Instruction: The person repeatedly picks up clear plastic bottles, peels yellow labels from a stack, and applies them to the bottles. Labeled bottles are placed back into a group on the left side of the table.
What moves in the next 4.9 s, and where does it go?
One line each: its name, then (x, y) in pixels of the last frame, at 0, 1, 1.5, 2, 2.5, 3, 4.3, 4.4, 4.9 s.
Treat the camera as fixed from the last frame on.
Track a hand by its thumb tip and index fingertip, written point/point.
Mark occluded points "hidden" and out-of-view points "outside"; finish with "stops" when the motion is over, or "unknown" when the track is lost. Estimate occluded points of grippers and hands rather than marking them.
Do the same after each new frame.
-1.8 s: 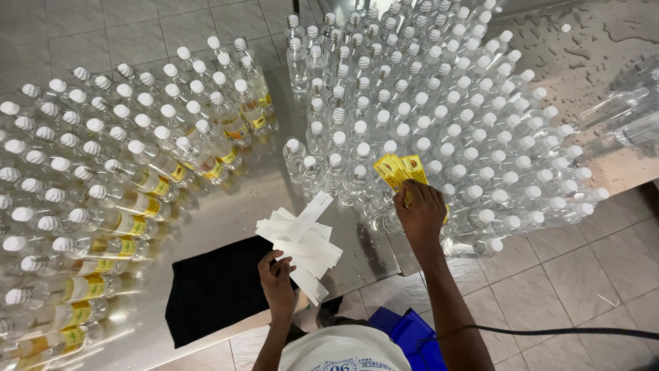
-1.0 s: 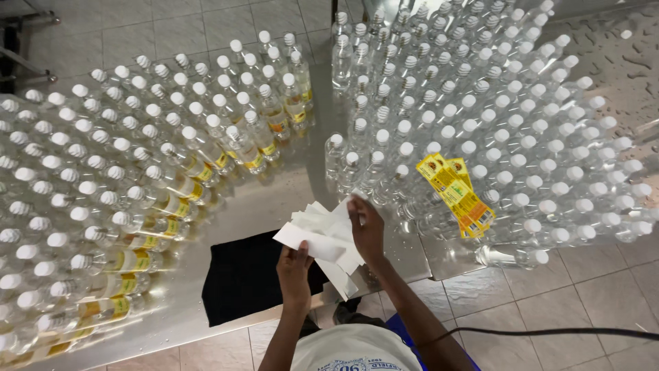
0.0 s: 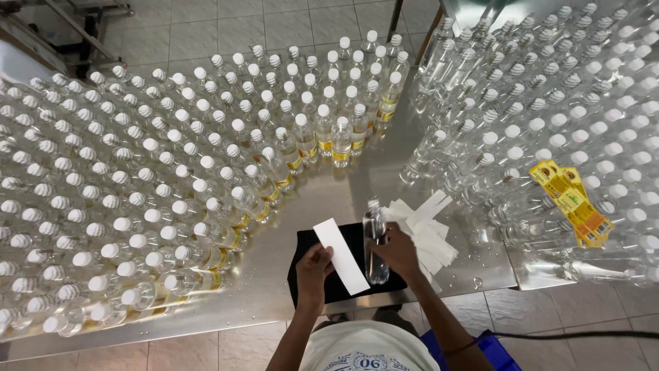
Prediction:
clear plastic bottle with white cap: (376, 243) (364, 256) stops
yellow label with white back: (342, 257) (358, 245) (366, 257) (369, 259) (357, 244) (365, 278) (366, 293) (364, 294) (366, 300)
left hand: (330, 250)/(332, 244) (344, 243)/(345, 236) (356, 253)/(355, 241) (352, 249)/(357, 247) (327, 253)/(303, 237) (375, 277)/(378, 255) (367, 261)/(374, 260) (367, 260)/(371, 259) (374, 268)/(377, 263)
right hand: (367, 240)/(385, 226) (359, 252)/(358, 231) (360, 264)/(363, 240) (363, 275)/(372, 238) (392, 260)/(393, 253) (384, 275)/(384, 272) (387, 262)/(386, 248) (385, 267)/(385, 257) (381, 270)/(375, 271)

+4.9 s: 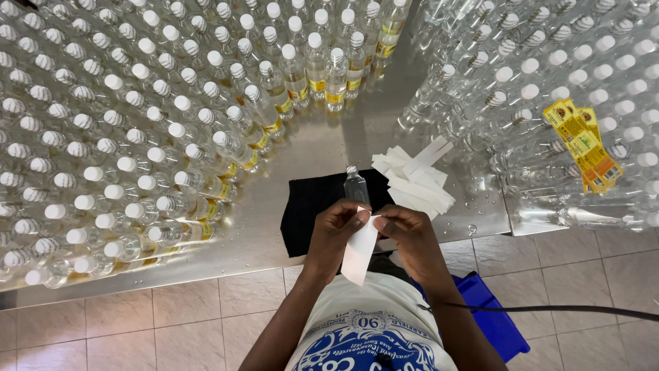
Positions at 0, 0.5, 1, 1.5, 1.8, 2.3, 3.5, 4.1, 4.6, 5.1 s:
yellow label with white back: (360, 247) (369, 219) (402, 208) (455, 190) (493, 191) (494, 206) (370, 203) (374, 206) (362, 222) (360, 224)
left hand: (369, 215)/(372, 211) (363, 216)/(368, 208) (389, 210)/(393, 200) (385, 204)/(394, 204) (448, 194)/(443, 175) (458, 195)/(461, 193) (347, 206)/(344, 198) (375, 245)/(378, 242) (354, 229)/(352, 237) (353, 229)/(351, 236)
right hand: (376, 218)/(370, 218) (373, 216)/(367, 216) (400, 212)/(397, 206) (485, 176)/(480, 174) (481, 182)/(474, 172) (486, 190)/(475, 189) (434, 189)/(440, 174) (393, 210)/(395, 206) (378, 222)/(377, 221) (374, 223)/(375, 227)

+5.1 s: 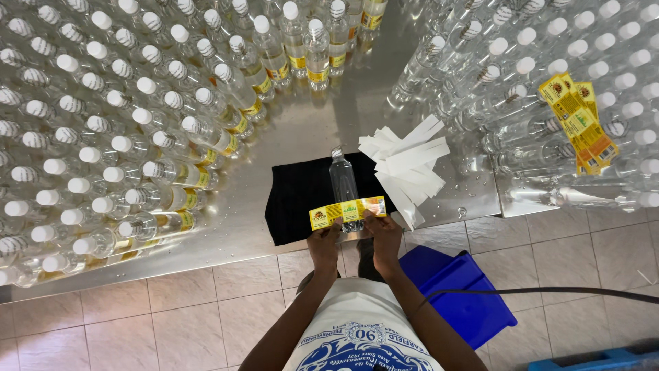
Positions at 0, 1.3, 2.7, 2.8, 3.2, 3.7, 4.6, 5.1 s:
clear plastic bottle with white cap: (345, 191) (345, 180) (261, 154) (276, 130) (288, 76) (233, 99) stops
yellow label with white back: (348, 212) (348, 207) (269, 162) (282, 138) (299, 84) (237, 121) stops
yellow label with white back: hidden hidden hidden hidden (578, 124) (565, 114) (460, 156) (336, 194)
left hand: (342, 216)/(341, 223) (345, 229)/(334, 209) (285, 159)/(268, 148) (293, 136)/(279, 125) (291, 89)/(268, 82) (364, 152)/(350, 139) (451, 166)/(447, 153) (324, 197)/(327, 196)
right hand: (364, 209)/(365, 213) (346, 224)/(384, 195) (384, 222)/(386, 198) (406, 226)/(409, 203) (533, 194)/(539, 181) (559, 133)/(572, 116) (473, 163)/(473, 157) (462, 108)/(496, 111)

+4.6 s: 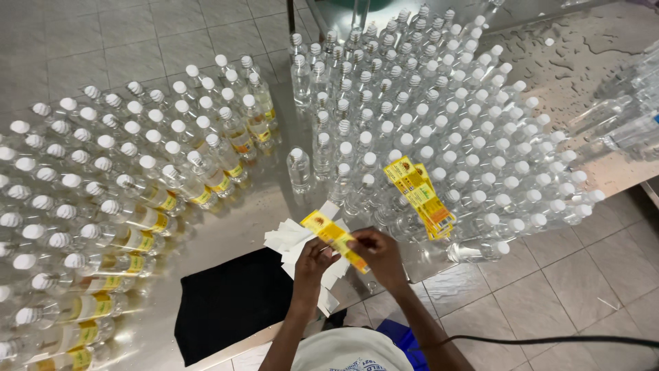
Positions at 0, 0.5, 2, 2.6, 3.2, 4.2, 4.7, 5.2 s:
yellow label with white back: (336, 240) (238, 296) (224, 313) (243, 295) (253, 295) (237, 291) (248, 309) (247, 321)
left hand: (330, 251)/(328, 238) (227, 301)/(232, 299) (203, 295)/(221, 299) (237, 292)/(243, 283) (244, 289)/(249, 279) (204, 315)/(202, 300) (246, 318)/(248, 297) (240, 308)/(250, 300)
right hand: (350, 244)/(351, 238) (348, 193)/(376, 191) (230, 291)/(229, 271) (231, 307)/(233, 279) (245, 301)/(238, 276) (273, 291)/(275, 293) (258, 308)/(257, 308) (256, 315)/(255, 306)

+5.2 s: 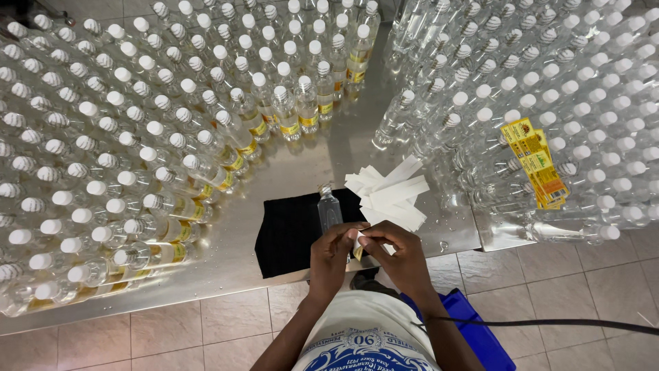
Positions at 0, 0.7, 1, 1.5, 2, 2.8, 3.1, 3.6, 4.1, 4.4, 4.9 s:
yellow label with white back: (359, 243) (373, 217) (366, 238) (372, 250) (369, 249) (310, 217) (307, 219) (328, 211) (336, 233) (333, 240) (335, 242)
white backing paper strip: hidden hidden hidden hidden hidden (410, 221) (394, 195) (392, 194) (392, 194) (392, 194) hidden
left hand: (353, 230)/(362, 225) (313, 236)/(306, 224) (365, 225)/(366, 211) (358, 218)/(359, 211) (369, 218)/(368, 206) (281, 235)/(281, 223) (301, 226)/(302, 219) (353, 243)/(351, 225) (328, 244)/(331, 248) (325, 251)/(326, 259) (328, 248)/(330, 257)
right hand: (362, 240)/(361, 233) (397, 212)/(392, 204) (385, 217)/(375, 211) (396, 219)/(374, 211) (386, 203)/(376, 210) (425, 189)/(421, 191) (383, 211)/(386, 200) (342, 229)/(340, 228) (352, 241)/(348, 240) (347, 243)/(349, 249) (349, 242)/(351, 246)

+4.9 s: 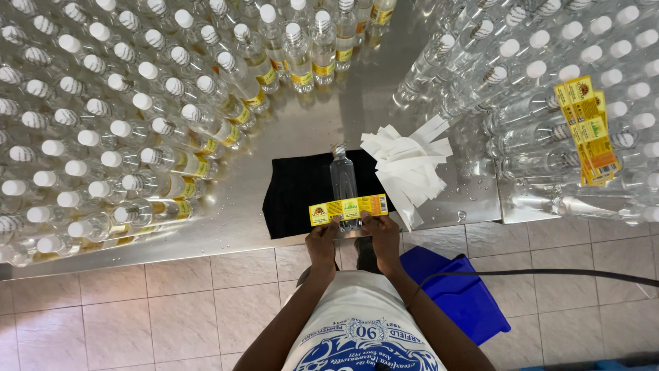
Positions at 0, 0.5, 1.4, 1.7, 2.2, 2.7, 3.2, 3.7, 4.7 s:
clear plastic bottle with white cap: (345, 188) (345, 188) (344, 185) (321, 186) (219, 267) (229, 226) (290, 87) (378, 59) (378, 59)
clear plastic bottle with white cap: (467, 102) (467, 102) (467, 102) (467, 102) (467, 102) (467, 102) (467, 102) (467, 102) (373, 148)
yellow label with white back: (348, 209) (348, 206) (349, 213) (332, 241) hidden (197, 281) (306, 97) (399, 72) (399, 72)
left hand: (339, 215)/(341, 223) (339, 215)/(340, 225) (335, 221)/(313, 210) (351, 211)/(335, 192) (329, 224)/(309, 183) (311, 200)/(295, 174) (294, 106)/(255, 97) (371, 123)/(368, 121) (384, 141)/(366, 136)
right hand: (362, 209)/(363, 213) (361, 211)/(363, 215) (347, 217)/(362, 211) (344, 222)/(361, 206) (323, 239)/(328, 218) (320, 220)/(317, 181) (488, 225)/(488, 214) (554, 184)/(558, 175) (597, 137)/(600, 134)

